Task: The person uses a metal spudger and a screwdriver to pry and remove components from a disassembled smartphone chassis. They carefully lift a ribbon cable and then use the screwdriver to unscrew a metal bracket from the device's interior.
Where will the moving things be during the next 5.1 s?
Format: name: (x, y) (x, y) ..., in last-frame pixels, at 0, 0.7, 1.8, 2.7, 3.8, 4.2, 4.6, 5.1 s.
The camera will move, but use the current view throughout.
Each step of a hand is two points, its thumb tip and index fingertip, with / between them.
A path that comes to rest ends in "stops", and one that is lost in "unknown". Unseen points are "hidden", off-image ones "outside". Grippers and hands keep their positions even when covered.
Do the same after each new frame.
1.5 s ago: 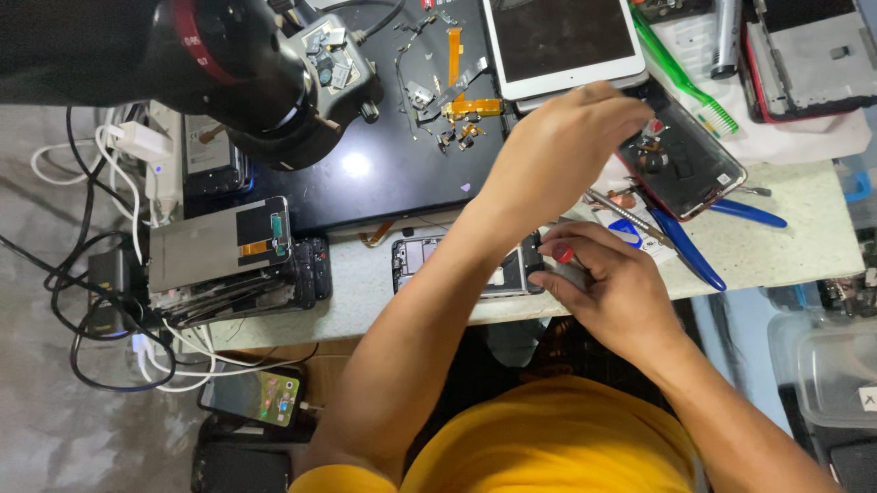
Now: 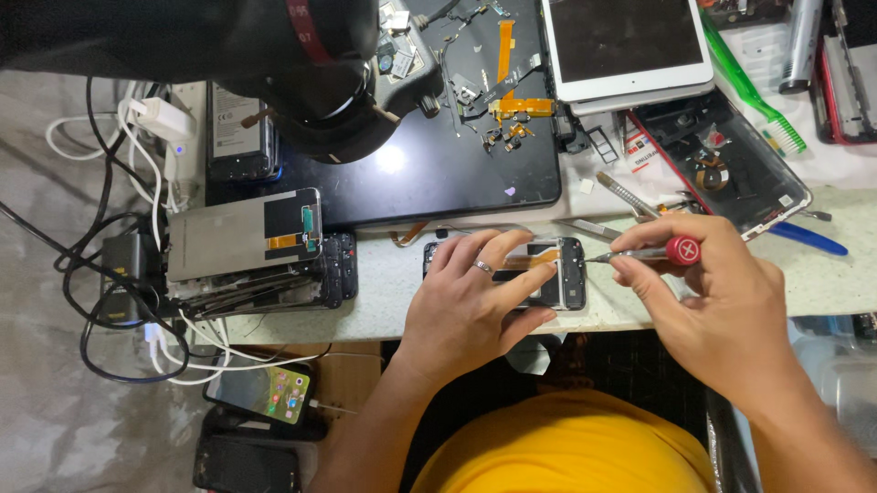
disassembled smartphone chassis: (504, 274) (505, 273) (505, 274) (503, 274) (505, 275) (506, 294) (498, 259) (498, 262)
silver precision screwdriver with red cap: (644, 255) (651, 255) (640, 256) (633, 246) (655, 241) (695, 274) (703, 272) (669, 265)
small black phone bracket: (574, 274) (574, 274) (574, 274) (574, 274) (574, 274) (575, 300) hidden hidden
left hand: (551, 318)/(550, 269) (552, 316)/(552, 269) (551, 316)/(551, 269) (551, 315)/(550, 268) (553, 323)/(551, 271) (530, 344)/(554, 294) (523, 267)/(527, 249) (533, 305)/(534, 217)
right hand: (619, 263)/(647, 225) (633, 262)/(673, 219) (612, 263)/(630, 233) (602, 261)/(610, 232) (636, 252)/(659, 215) (676, 268)/(734, 249) (683, 270)/(747, 248) (642, 259)/(689, 231)

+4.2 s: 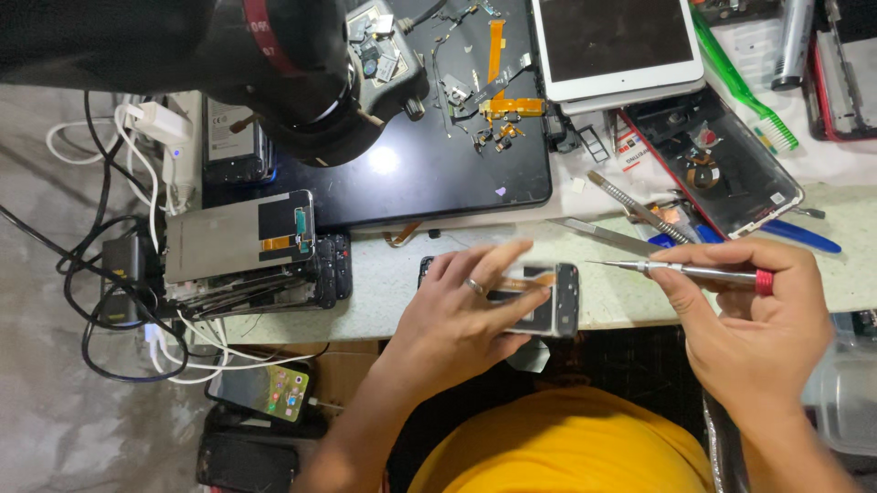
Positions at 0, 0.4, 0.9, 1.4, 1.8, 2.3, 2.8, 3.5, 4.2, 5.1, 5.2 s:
disassembled smartphone chassis: (499, 294) (490, 260) (490, 263) (490, 257) (485, 320) (478, 314) stops
silver precision screwdriver with red cap: (685, 273) (693, 270) (660, 264) (683, 243) (671, 275) (571, 276) (599, 264) (719, 187) (571, 268) (534, 258) (543, 257)
small black phone bracket: (566, 300) hidden hidden hidden (554, 329) (540, 319) stops
left hand: (523, 344)/(545, 294) (515, 268)/(518, 250) (526, 305)/(525, 217) (508, 279)/(513, 252) (505, 359)/(507, 337) (499, 360)/(496, 330) (518, 355)/(491, 306) (516, 339)/(486, 277) (521, 360)/(488, 276) stops
right hand: (667, 266)/(724, 248) (674, 269)/(736, 247) (633, 258)/(679, 230) (674, 249)/(725, 219) (657, 253)/(690, 218) (565, 270)/(553, 251) (592, 254)/(596, 244) (711, 182)/(707, 172) (573, 266)/(575, 255) (540, 261)/(541, 252) (546, 256)/(553, 246)

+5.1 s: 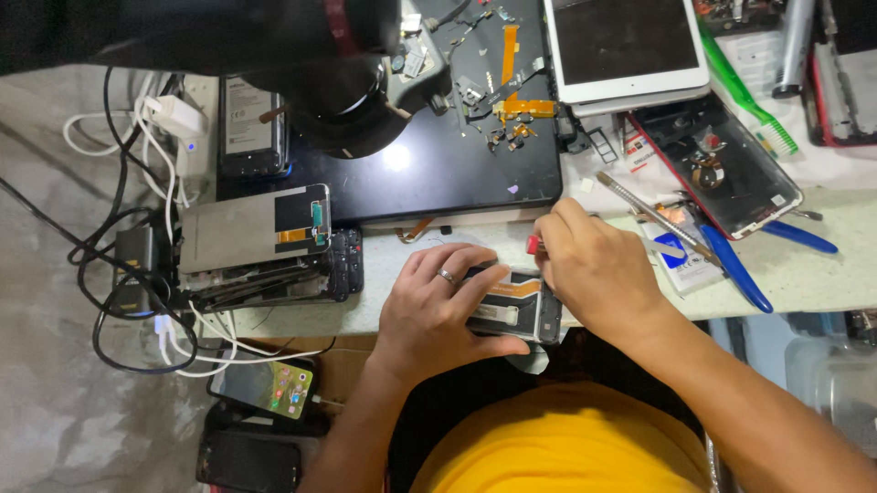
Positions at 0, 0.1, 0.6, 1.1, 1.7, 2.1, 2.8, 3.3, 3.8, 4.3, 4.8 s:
disassembled smartphone chassis: (485, 300) (485, 297) (518, 262) (518, 261) (517, 272) stops
silver precision screwdriver with red cap: (541, 252) (550, 251) (727, 214) (616, 289) (708, 280) (719, 259) (687, 304) (702, 270) (690, 263) (679, 267) (670, 265)
small black phone bracket: (550, 314) (550, 314) (585, 267) (583, 261) (587, 275) (590, 275) (591, 280) (594, 283) (596, 283) (591, 285) (604, 297)
left hand: (528, 348)/(501, 268) (530, 349)/(502, 267) (558, 309)/(544, 238) (554, 302)/(542, 244) (552, 310)/(548, 228) (554, 306)/(553, 234) (555, 309)/(554, 238) (556, 312)/(555, 239) (574, 328)/(566, 240) stops
right hand: (546, 255)/(548, 246) (553, 250)/(561, 239) (713, 202)/(703, 194) (595, 301)/(598, 268) (727, 247)/(683, 253) (681, 261)/(691, 252) (653, 294)/(679, 287) (689, 261)/(694, 258) (679, 256)/(672, 255) (673, 259)/(664, 254) (674, 254)/(657, 253)

